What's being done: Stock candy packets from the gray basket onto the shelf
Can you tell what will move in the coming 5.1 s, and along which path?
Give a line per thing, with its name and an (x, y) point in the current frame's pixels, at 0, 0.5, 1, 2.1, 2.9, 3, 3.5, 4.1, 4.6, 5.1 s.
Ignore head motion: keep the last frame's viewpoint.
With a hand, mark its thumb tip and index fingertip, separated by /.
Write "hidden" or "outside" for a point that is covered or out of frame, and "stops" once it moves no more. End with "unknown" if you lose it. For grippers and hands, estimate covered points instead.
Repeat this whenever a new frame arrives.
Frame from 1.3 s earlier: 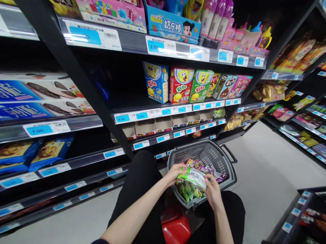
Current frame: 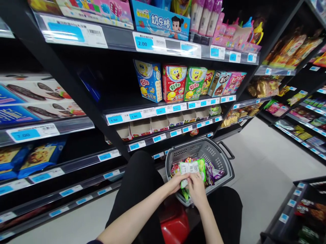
green candy packet: (193, 169) (195, 173) (194, 175) (194, 171) (196, 174) (196, 176) (195, 171) (196, 175) stops
left hand: (191, 175)/(193, 169) (191, 178)/(183, 157) (190, 173)/(191, 170) (188, 172)/(189, 173) (185, 166)/(187, 171) (186, 168)/(187, 170) (186, 169)/(186, 170) (187, 172)/(186, 168) (184, 171)/(186, 172) (187, 170)/(185, 172)
right hand: (192, 177)/(188, 176) (203, 178)/(207, 168) (204, 176)/(203, 177) (208, 178)/(206, 174) (212, 176)/(207, 175) (211, 176)/(206, 175) (207, 177)/(206, 176) (206, 177)/(207, 172) (208, 180)/(208, 181) (209, 176)/(209, 176)

